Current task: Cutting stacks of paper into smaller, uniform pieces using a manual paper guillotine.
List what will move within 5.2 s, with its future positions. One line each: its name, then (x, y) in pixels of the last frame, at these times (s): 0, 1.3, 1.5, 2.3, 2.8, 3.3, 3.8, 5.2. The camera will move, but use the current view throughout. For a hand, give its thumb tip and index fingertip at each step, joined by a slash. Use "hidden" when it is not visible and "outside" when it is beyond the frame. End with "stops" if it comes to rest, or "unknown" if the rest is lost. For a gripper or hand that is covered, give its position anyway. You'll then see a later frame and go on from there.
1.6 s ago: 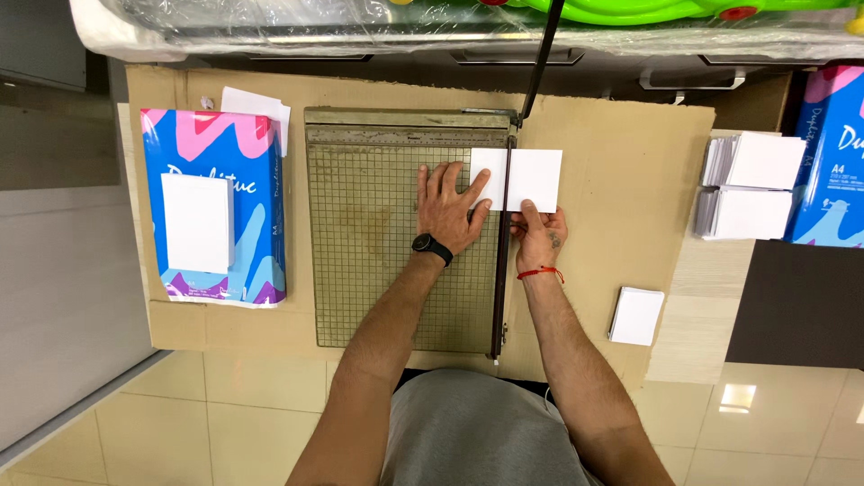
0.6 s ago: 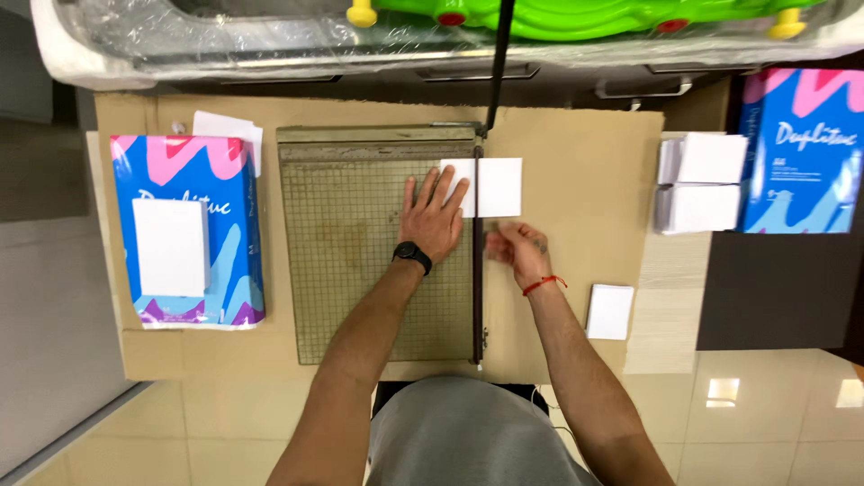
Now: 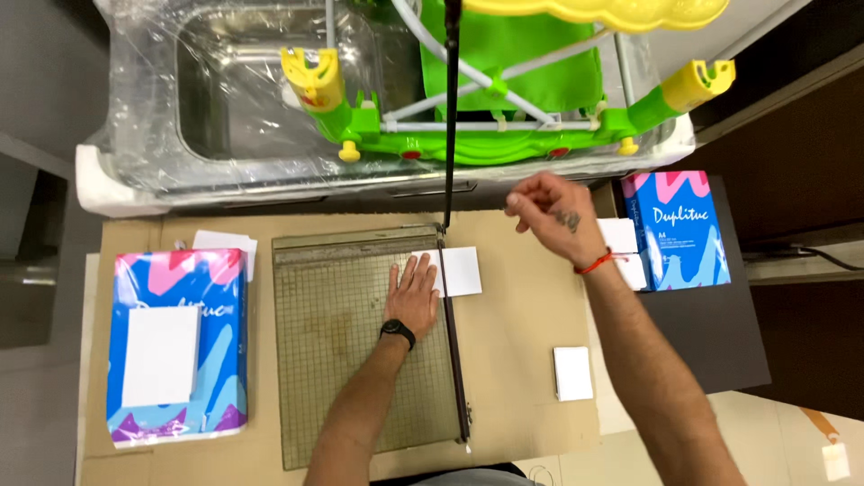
black guillotine blade arm: (451, 108) (467, 353) (464, 347) (475, 363) (452, 180) (443, 111) (438, 184) (438, 184)
small bunch of white paper sheets: (447, 271) (438, 278) (444, 278) (447, 278) (439, 280) (439, 279) (437, 270) (522, 384)
left hand: (438, 290)/(435, 266) (435, 294)/(436, 266) (435, 294)/(436, 266) (431, 294)/(431, 266) (433, 293)/(434, 264) (412, 295)/(409, 266) (402, 292)/(400, 269) (492, 388)/(504, 352)
right hand: (509, 199)/(512, 197) (478, 467)/(496, 471) outside/(492, 455) outside/(514, 457) (466, 73)/(493, 48) (401, 47)/outside (429, 281)/(433, 283) (503, 463)/(497, 479)

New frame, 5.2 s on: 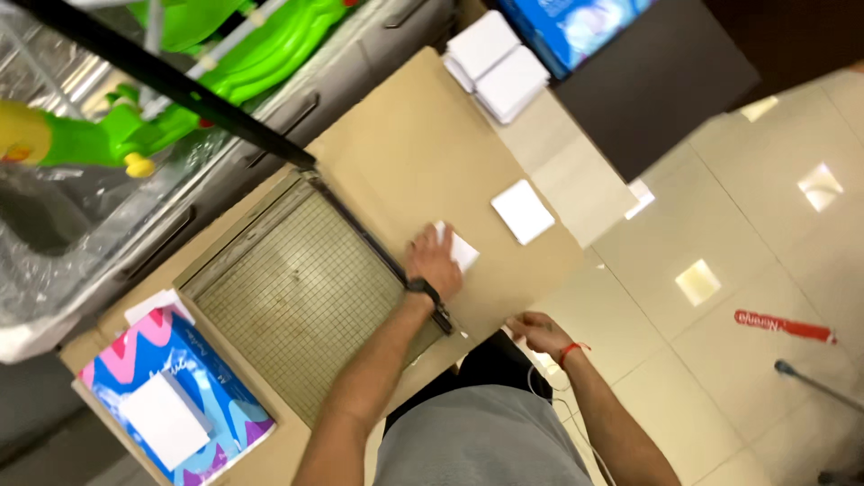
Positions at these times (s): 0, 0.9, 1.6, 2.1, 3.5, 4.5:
small bunch of white paper sheets: (456, 248) (378, 358) (348, 348) (426, 302) (498, 234) hidden
left hand: (455, 264)/(448, 226) (375, 340)/(378, 327) (356, 334)/(353, 319) (386, 316)/(380, 305) (423, 327)/(419, 317) (293, 433)/(292, 420)
right hand: (504, 317)/(509, 332) (407, 326)/(400, 323) (372, 320)/(362, 314) (451, 288)/(452, 284) (446, 291)/(453, 299) (199, 452)/(182, 431)

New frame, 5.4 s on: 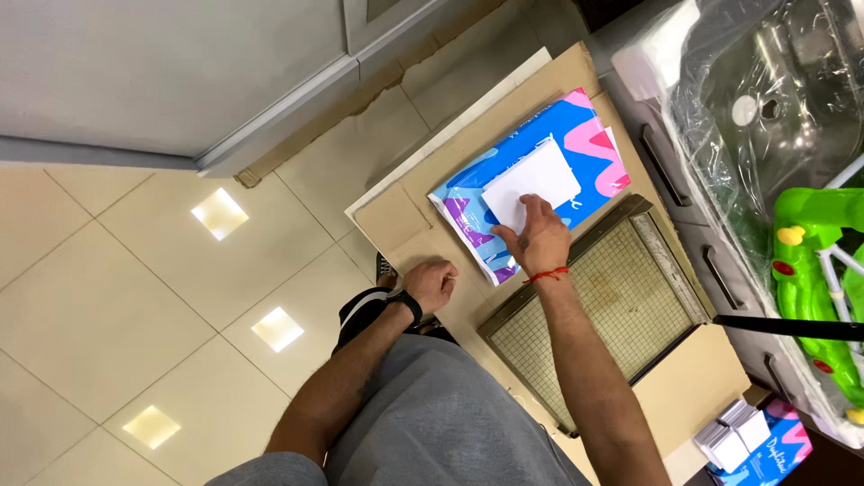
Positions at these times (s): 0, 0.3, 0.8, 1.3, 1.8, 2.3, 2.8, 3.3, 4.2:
small bunch of white paper sheets: (531, 185) (532, 184) (530, 182) (531, 183) (531, 180) (530, 178) (538, 172) (602, 302) (587, 364)
left hand: (452, 280)/(454, 275) (453, 278)/(454, 272) (456, 283)/(459, 283) (483, 234)/(486, 225) (471, 238)/(473, 232) (469, 240)/(471, 234) (466, 244)/(470, 237) (530, 275)/(531, 224) (565, 347)/(574, 341)
right hand: (497, 228)/(521, 201) (505, 223)/(534, 195) (504, 223)/(534, 194) (512, 209)/(530, 186) (500, 214)/(530, 187) (501, 213)/(532, 183) (534, 204)/(539, 198) (610, 312)/(617, 310) (598, 378)/(602, 371)

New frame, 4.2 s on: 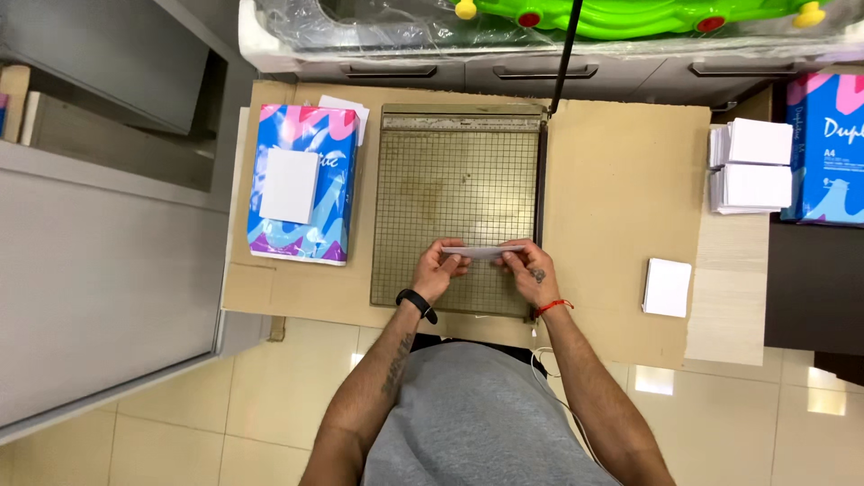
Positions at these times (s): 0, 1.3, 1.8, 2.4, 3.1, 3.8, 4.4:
small bunch of white paper sheets: (482, 250) (500, 250) (528, 179) (549, 163) stops
left hand: (458, 253)/(463, 243) (481, 250)/(464, 247) (499, 199)/(502, 179) (522, 188)/(530, 163) stops
right hand: (504, 251)/(501, 243) (531, 261)/(532, 266) (549, 195)/(550, 199) (565, 181)/(569, 189) (562, 183)/(567, 189) (562, 183)/(568, 190) (557, 209)/(557, 212)

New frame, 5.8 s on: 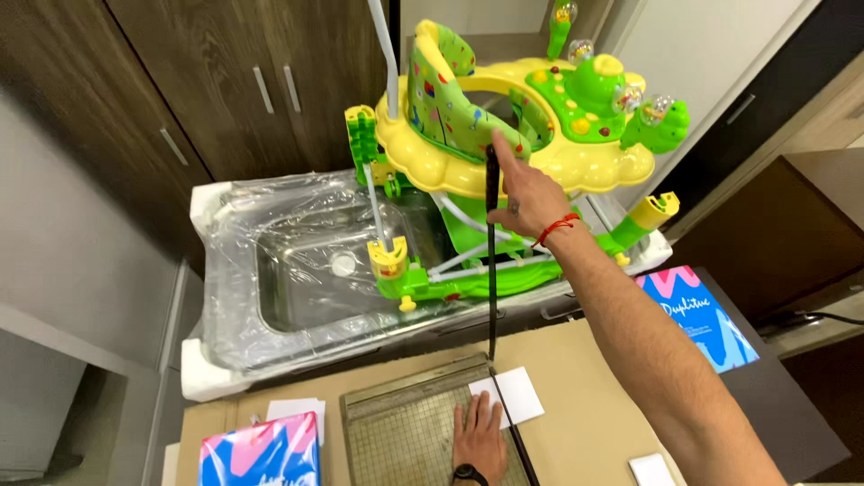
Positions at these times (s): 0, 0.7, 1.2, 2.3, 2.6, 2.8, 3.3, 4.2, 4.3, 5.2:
black guillotine blade arm: (491, 250) (559, 407) (558, 461) (581, 466) (578, 379) (543, 305) (498, 250) (500, 297) stops
left hand: (504, 430)/(499, 404) (501, 428)/(497, 396) (507, 426)/(504, 398) (506, 424)/(502, 397) (505, 422)/(500, 397) (504, 421)/(502, 398) (494, 423)/(486, 395) (486, 435)/(488, 410) (487, 434)/(488, 406) (497, 434)/(486, 404)
right hand: (488, 219)/(493, 130) outside/(627, 470) outside outside (640, 398)/(709, 391) (575, 258)/(605, 230) (476, 226)/(509, 138) (512, 414)/(511, 411) (523, 411)/(522, 410) outside

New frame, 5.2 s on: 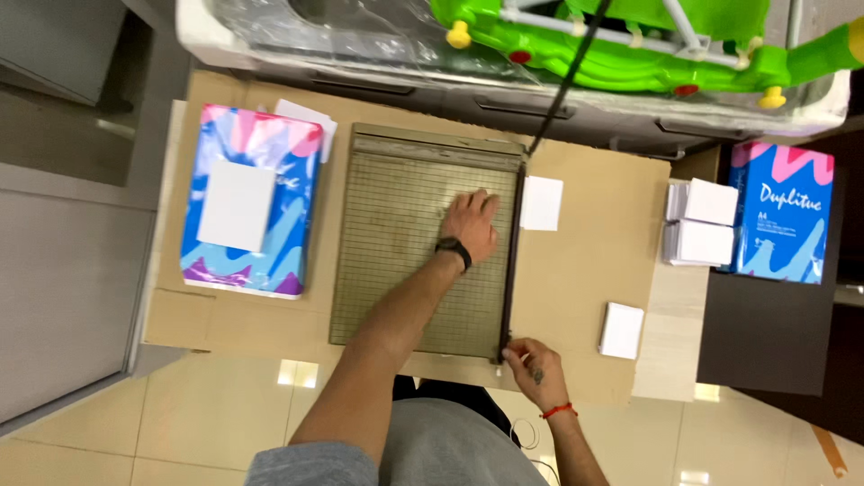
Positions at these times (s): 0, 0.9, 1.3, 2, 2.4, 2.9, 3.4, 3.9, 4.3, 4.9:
left hand: (492, 228)/(495, 198) (274, 344)/(279, 330) (279, 335)/(284, 324) (278, 337)/(282, 327) (252, 249)/(260, 245) (261, 251)/(255, 249) (255, 262)/(250, 249) (256, 266)/(252, 253) (251, 269)/(245, 256) (245, 272)/(240, 259)
right hand: (505, 350)/(506, 350) (249, 249)/(236, 207) (253, 259)/(244, 207) (243, 256)/(244, 200) (252, 253)/(253, 200) (258, 250)/(257, 200) (250, 252)/(241, 206) (229, 245)/(230, 195) (231, 254)/(231, 195) (249, 226)/(241, 196)

